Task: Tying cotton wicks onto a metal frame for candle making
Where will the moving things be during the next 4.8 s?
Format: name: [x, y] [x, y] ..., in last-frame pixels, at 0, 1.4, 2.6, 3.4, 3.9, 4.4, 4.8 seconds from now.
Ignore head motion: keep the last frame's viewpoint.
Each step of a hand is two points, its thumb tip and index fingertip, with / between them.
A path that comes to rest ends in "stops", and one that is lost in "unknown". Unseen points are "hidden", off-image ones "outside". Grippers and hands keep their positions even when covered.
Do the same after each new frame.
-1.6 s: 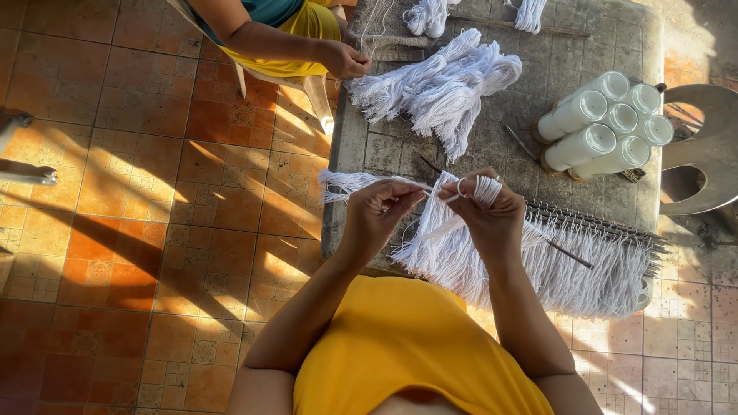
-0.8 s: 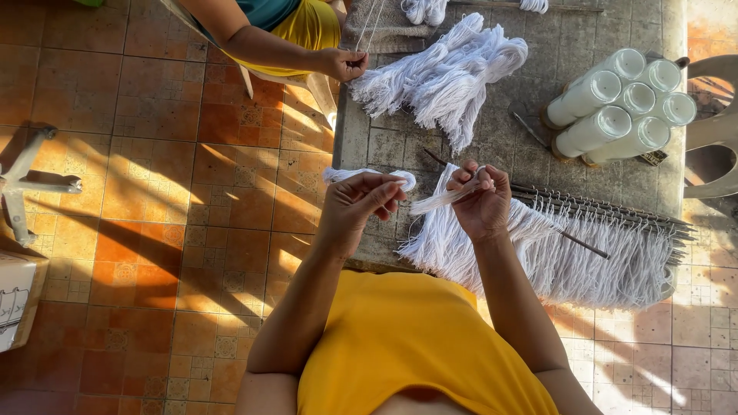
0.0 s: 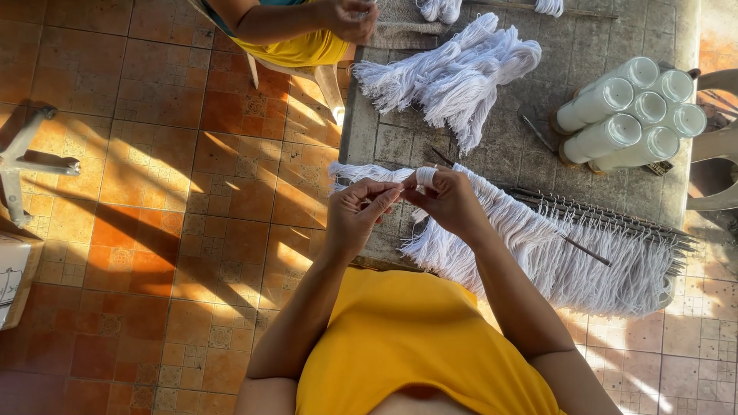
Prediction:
thin bunch of looped white cotton wicks: [426, 179] [475, 185] [465, 189] [466, 199] [463, 191] [449, 197] [461, 194]
left hand: [395, 193]/[395, 188] [434, 206]/[433, 197] [437, 203]/[433, 201] [423, 196]/[413, 188] [429, 205]/[428, 191] [430, 191]/[432, 180] [449, 206]/[443, 205]
right hand: [404, 195]/[404, 191] [431, 194]/[436, 191] [448, 193]/[442, 204] [434, 206]/[434, 205] [450, 193]/[437, 177] [435, 214]/[437, 214] [481, 183]/[447, 160]

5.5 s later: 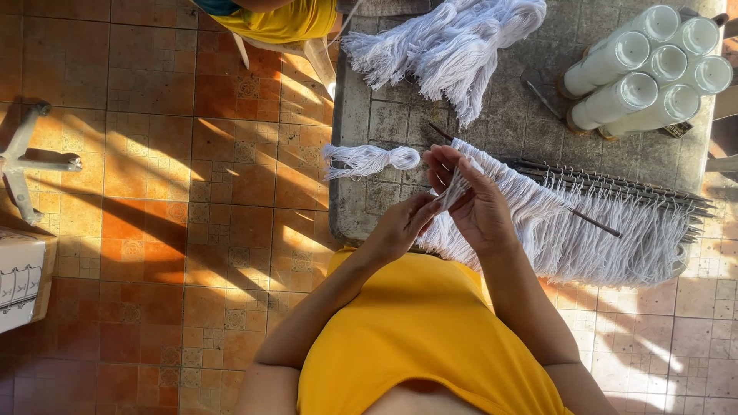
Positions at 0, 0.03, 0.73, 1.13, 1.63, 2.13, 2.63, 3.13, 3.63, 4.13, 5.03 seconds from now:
thin bunch of looped white cotton wicks: [454, 188] [456, 188] [467, 184] [470, 186] [478, 188] [478, 188] [458, 198] [455, 198] [450, 200] [454, 188] [426, 154]
small folded bundle of white cotton wicks: [369, 159] [369, 159] [369, 159] [369, 159] [369, 159] [369, 159] [369, 159] [369, 159] [369, 159] [369, 159] [352, 118]
left hand: [439, 204]/[441, 198] [438, 205]/[439, 196] [448, 202]/[435, 199] [428, 199]/[428, 199] [424, 202]/[427, 199] [428, 199]/[426, 198] [418, 189]/[421, 188] [433, 200]/[431, 199] [433, 208]/[436, 170] [399, 214]/[396, 212] [392, 154]/[391, 153]
right hand: [461, 162]/[441, 151] [465, 162]/[445, 151] [463, 180]/[445, 153] [441, 196]/[443, 160] [437, 199]/[448, 162] [440, 198]/[454, 161] [425, 223]/[427, 180] [470, 189]/[451, 172] [473, 176]/[440, 177] [484, 160]/[468, 164] [412, 151]/[405, 148]

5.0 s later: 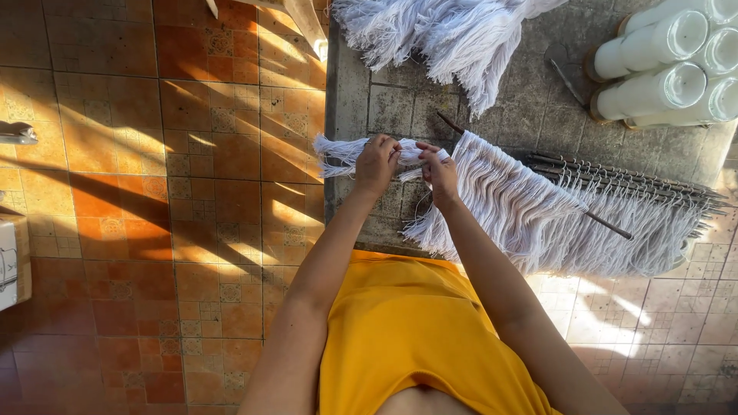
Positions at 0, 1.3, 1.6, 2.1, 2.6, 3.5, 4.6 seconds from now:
thin bunch of looped white cotton wicks: [439, 158] [439, 172] [551, 256] [577, 179] [449, 232] [427, 240] outside
left hand: [398, 152]/[398, 152] [385, 158]/[395, 153] [393, 157]/[400, 151] [399, 172]/[411, 161] [393, 166]/[407, 165] [380, 299]/[378, 297] outside
right hand: [424, 155]/[415, 149] [419, 183]/[419, 181] [486, 286]/[492, 269] [533, 169]/[541, 169] [422, 240]/[427, 236] [398, 234]/[384, 227] outside

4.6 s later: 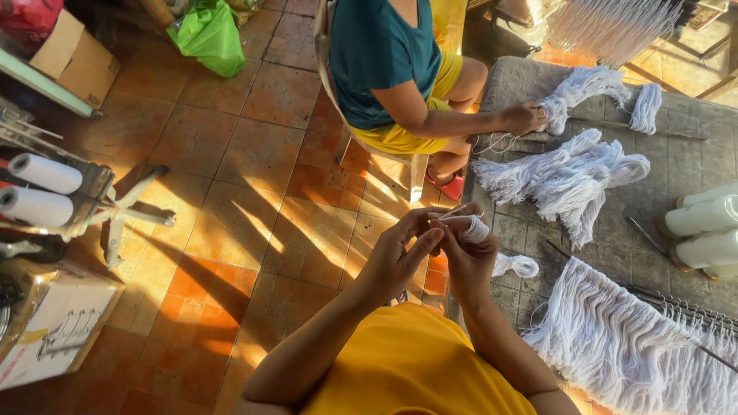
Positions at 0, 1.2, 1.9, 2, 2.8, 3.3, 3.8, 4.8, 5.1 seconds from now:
thin bunch of looped white cotton wicks: [474, 229] [386, 112] [529, 280] [555, 320] [618, 340] [638, 304] [731, 296] outside outside
left hand: [435, 232]/[438, 206] [336, 95]/[345, 102] [498, 251]/[505, 241] [532, 289]/[531, 287] [586, 292]/[588, 277] [562, 272]/[567, 288] [637, 261]/[628, 258] [679, 301]/[688, 295] [697, 305]/[709, 298]
right hand: [434, 218]/[435, 224] [377, 119]/[375, 119] [491, 254]/[489, 264] [507, 291]/[512, 296] [581, 313]/[574, 314] [604, 275]/[607, 277] [681, 289]/[705, 272] [694, 308]/[689, 304] [686, 303]/[681, 301]

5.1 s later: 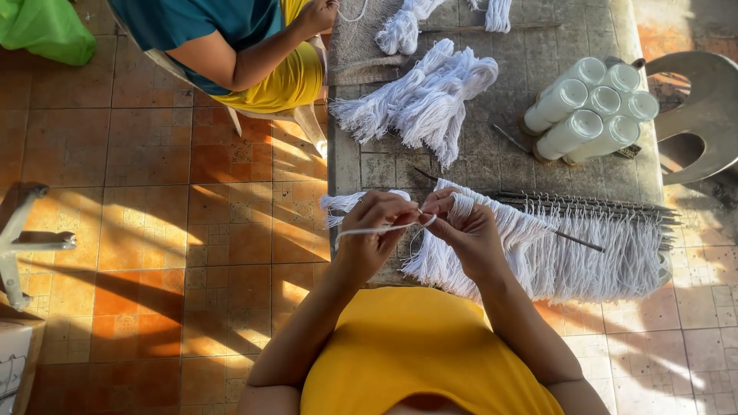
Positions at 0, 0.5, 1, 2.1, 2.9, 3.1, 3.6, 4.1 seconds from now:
thin bunch of looped white cotton wicks: [460, 209] [478, 208] [479, 210] [477, 217] [455, 216] [468, 209] [469, 211] [465, 219]
left hand: [413, 217]/[416, 209] [434, 211]/[432, 210] [435, 212]/[436, 213] [407, 201]/[412, 209] [431, 196]/[435, 193] [455, 217]/[445, 210] [448, 222]/[423, 189] [380, 236]/[376, 242]
right hand: [419, 216]/[421, 213] [436, 214]/[441, 210] [450, 213]/[447, 213] [446, 217]/[440, 218] [445, 221]/[437, 231] [485, 200]/[445, 180] [499, 196]/[456, 177] [499, 188]/[484, 186]

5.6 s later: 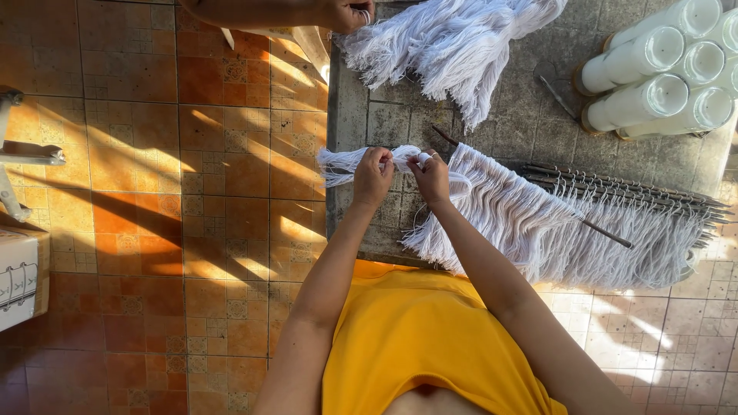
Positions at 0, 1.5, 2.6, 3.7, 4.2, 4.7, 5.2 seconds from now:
thin bunch of looped white cotton wicks: [429, 161] [467, 238] [514, 232] [519, 283] [554, 252] [635, 237] [576, 220]
left hand: [389, 159]/[389, 159] [432, 194]/[442, 208] [464, 253]/[466, 259] [515, 276]/[504, 243] [492, 263]/[502, 256] [431, 243]/[434, 238] [482, 247]/[489, 244]
right hand: [408, 163]/[410, 161] [445, 243]/[442, 239] [499, 219]/[498, 223] [481, 275]/[486, 276] [505, 235]/[502, 249] [603, 207]/[598, 216] [532, 207]/[523, 201]

